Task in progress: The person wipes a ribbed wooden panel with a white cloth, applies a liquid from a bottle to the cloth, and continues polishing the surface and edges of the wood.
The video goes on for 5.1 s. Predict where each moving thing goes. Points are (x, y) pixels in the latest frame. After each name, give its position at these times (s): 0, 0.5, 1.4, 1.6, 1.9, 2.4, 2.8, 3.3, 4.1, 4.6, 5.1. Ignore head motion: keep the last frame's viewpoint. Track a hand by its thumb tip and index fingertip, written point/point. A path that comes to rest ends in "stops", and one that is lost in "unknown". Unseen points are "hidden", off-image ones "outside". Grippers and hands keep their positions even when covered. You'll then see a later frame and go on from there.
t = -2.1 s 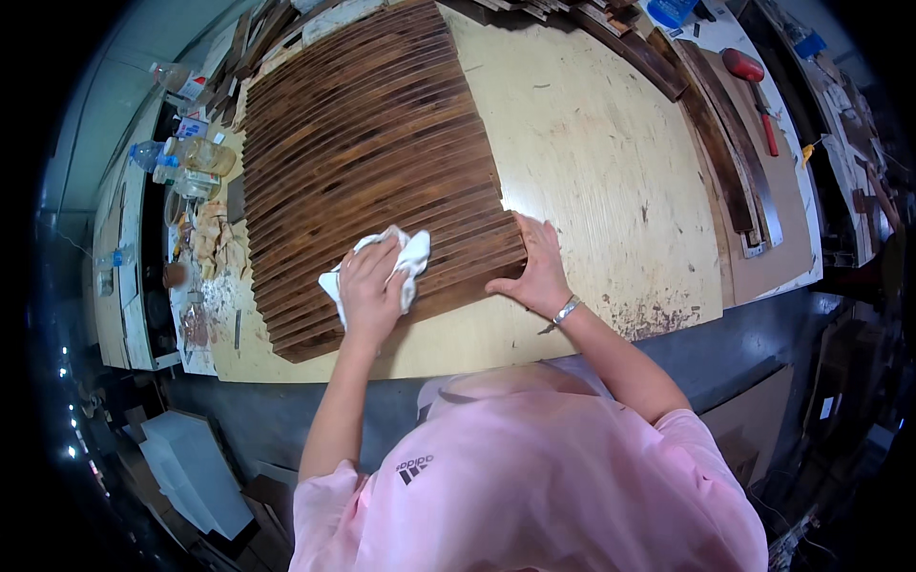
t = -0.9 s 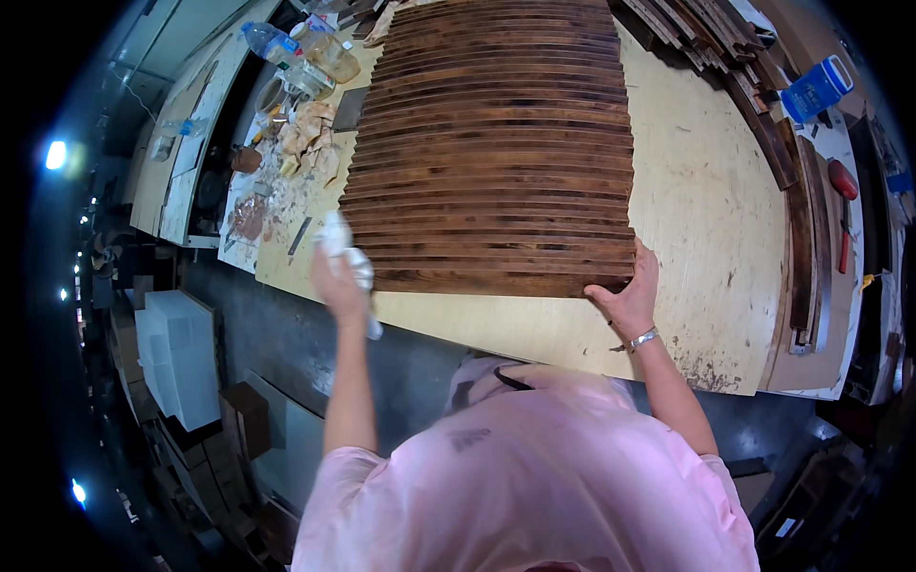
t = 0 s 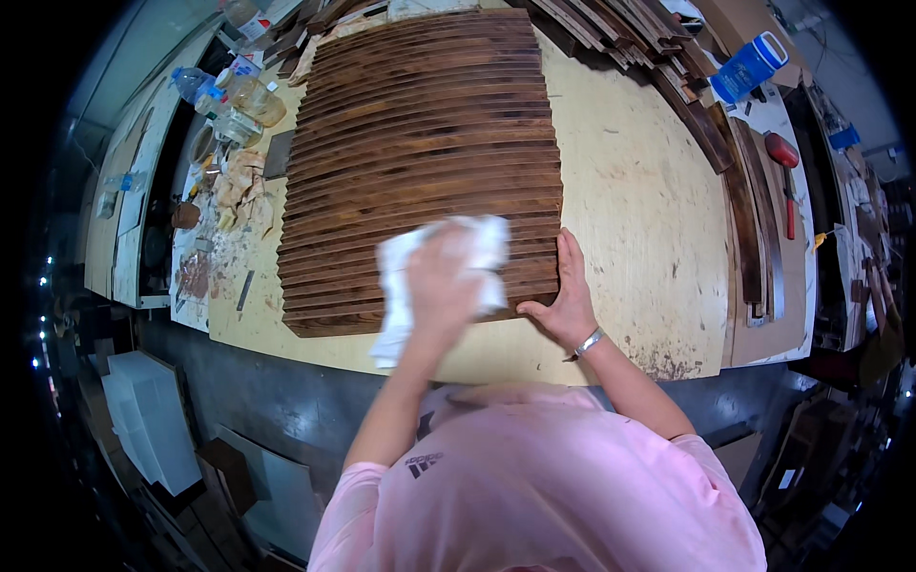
white cloth: (441, 279) (270, 276) (355, 221) (447, 211) (517, 207) (479, 198) (394, 244) stops
small yellow block: hidden hidden hidden hidden hidden hidden hidden (239, 216) (312, 148) (554, 154) (540, 156)
left hand: (471, 284)/(463, 245) (273, 272)/(257, 255) (346, 218)/(334, 177) (472, 208)/(472, 165) (525, 192)/(533, 166) (488, 191)/(495, 164) (316, 243)/(308, 210) (211, 269)/(209, 264) (305, 160)/(304, 144) (538, 153)/(548, 144) (524, 154)/(531, 151)
right hand: (520, 307)/(562, 231) (519, 308)/(558, 234) (451, 307)/(471, 250) (449, 309)/(475, 253) (438, 309)/(468, 256) (439, 307)/(468, 253) (452, 305)/(472, 251) (460, 302)/(489, 240) (452, 306)/(475, 253) (440, 311)/(464, 252) (438, 311)/(463, 253)

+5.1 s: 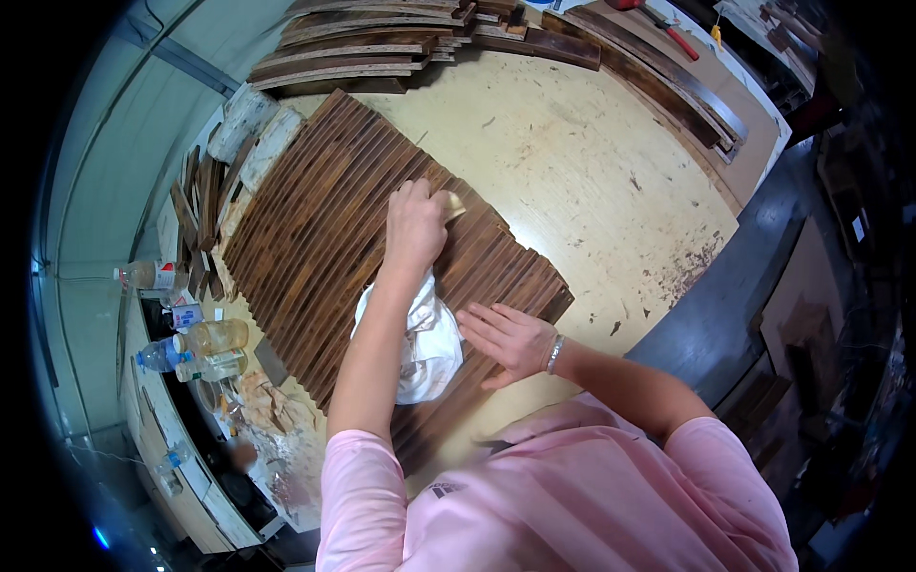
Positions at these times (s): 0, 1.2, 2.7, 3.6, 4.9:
white cloth: (422, 340) (386, 309) (493, 150) (492, 156) (481, 168)
small yellow block: (452, 206) (286, 452) (286, 452) (278, 320) (380, 120)
left hand: (441, 211)/(443, 204) (299, 319)/(280, 307) (298, 335)/(277, 323) (289, 336)/(278, 323) (383, 126)/(384, 117)
right hand: (487, 380)/(466, 327) (393, 357)/(373, 339) (437, 194)/(425, 181) (430, 205)/(422, 190) (420, 211)/(413, 194)

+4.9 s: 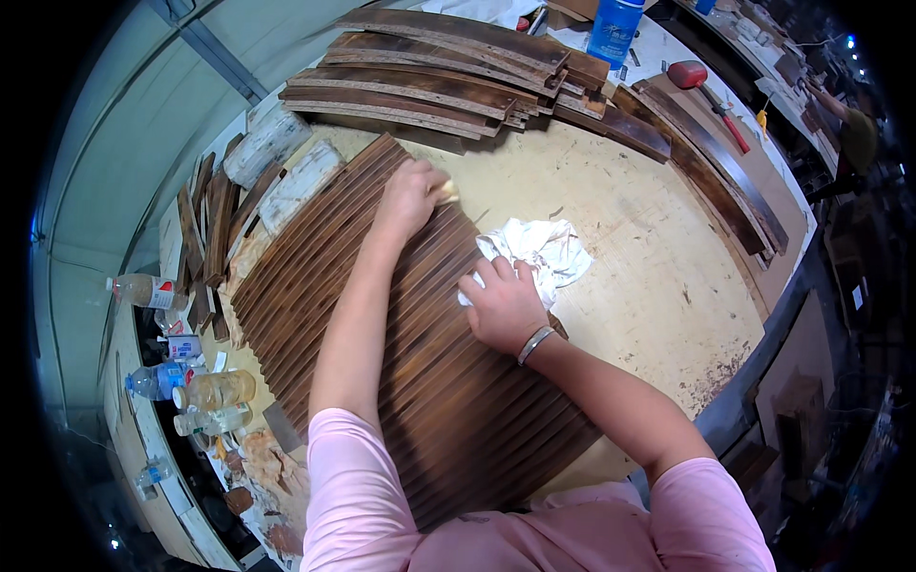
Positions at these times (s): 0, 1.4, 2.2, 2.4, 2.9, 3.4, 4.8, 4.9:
small yellow block: (445, 192) (283, 374) (326, 320) (393, 252) (338, 306) (278, 506) hidden hidden
left hand: (440, 193)/(443, 182) (284, 376)/(280, 362) (336, 315)/(328, 306) (399, 251)/(394, 243) (338, 304)/(334, 300) (284, 504)/(280, 507) (584, 270)/(584, 238) (584, 270)/(585, 238)
right hand: (474, 304)/(469, 283) (479, 297)/(474, 275) (486, 293)/(481, 273) (480, 300)/(477, 280) (483, 292)/(478, 269) (494, 283)/(489, 263) (450, 326)/(464, 266) (452, 326)/(467, 266)

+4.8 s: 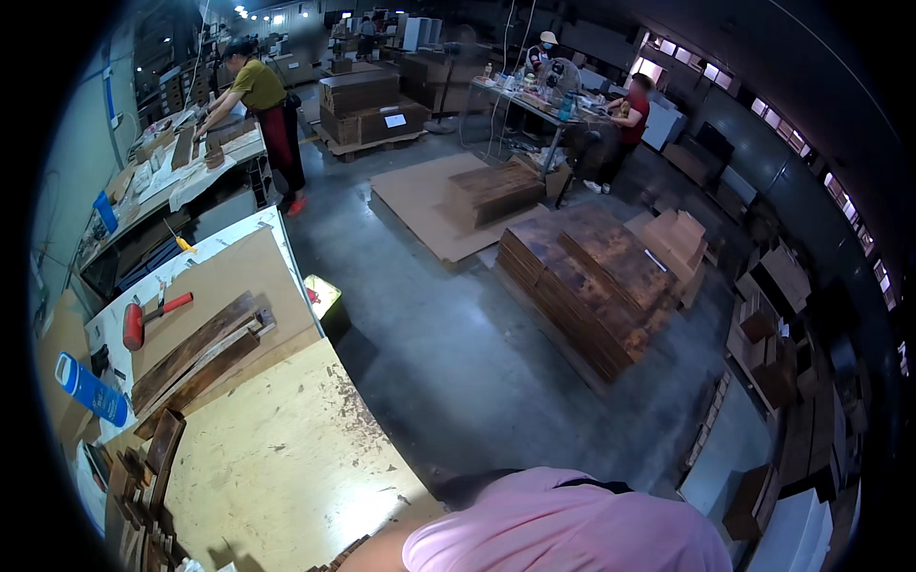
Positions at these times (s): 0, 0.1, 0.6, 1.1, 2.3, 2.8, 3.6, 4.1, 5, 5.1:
left hand: (267, 530)/(243, 524) (267, 530)/(243, 523) outside outside outside outside/(281, 567) (374, 487)/(352, 465) (357, 495)/(335, 474) (343, 495)/(323, 474) (342, 495)/(322, 474)

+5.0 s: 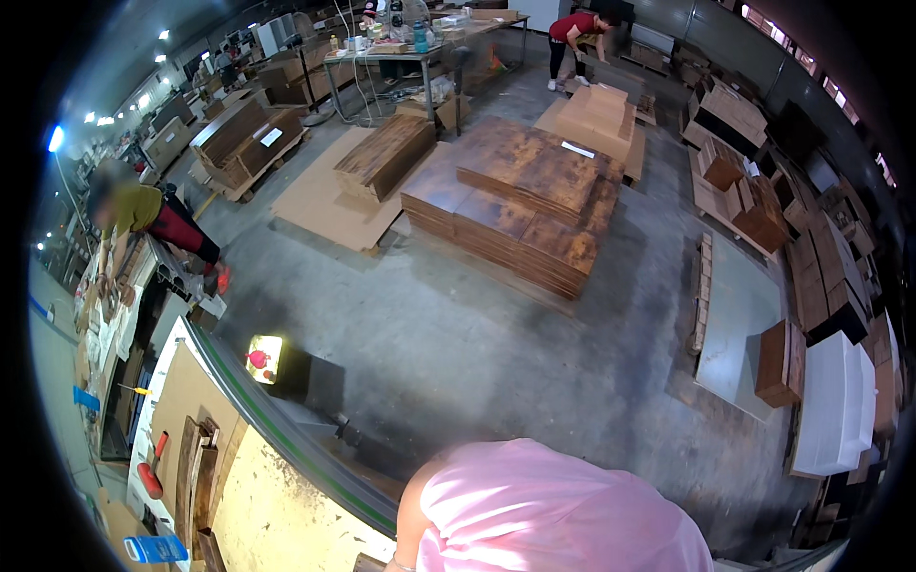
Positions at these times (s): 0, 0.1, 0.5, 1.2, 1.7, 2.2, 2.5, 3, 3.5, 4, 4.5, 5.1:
left hand: (328, 543)/(305, 534) (328, 543)/(304, 534) (328, 549)/(305, 539) outside outside outside outside outside outside outside outside outside

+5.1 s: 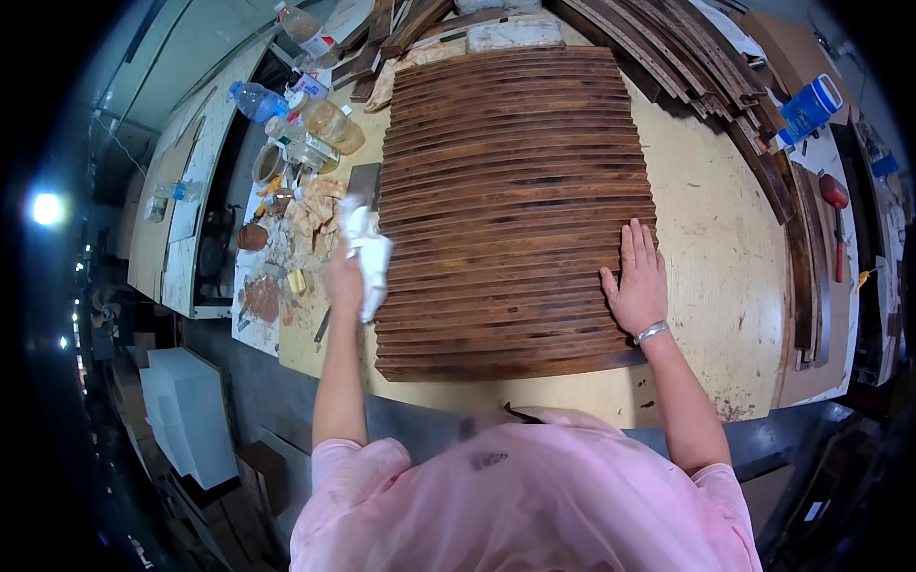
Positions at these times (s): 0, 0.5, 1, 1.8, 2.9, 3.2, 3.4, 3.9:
white cloth: (366, 255) (517, 212) (582, 255) (567, 230) (559, 227) stops
small yellow block: (296, 282) (296, 282) (296, 282) (331, 243) (399, 189) (371, 190) (407, 198) (432, 182)
left hand: (364, 249)/(360, 233) (515, 224)/(535, 204) (415, 266)/(413, 250) (339, 251)/(331, 237) (397, 197)/(400, 191) (370, 192)/(374, 186) (406, 196)/(409, 194) (430, 182)/(434, 180)

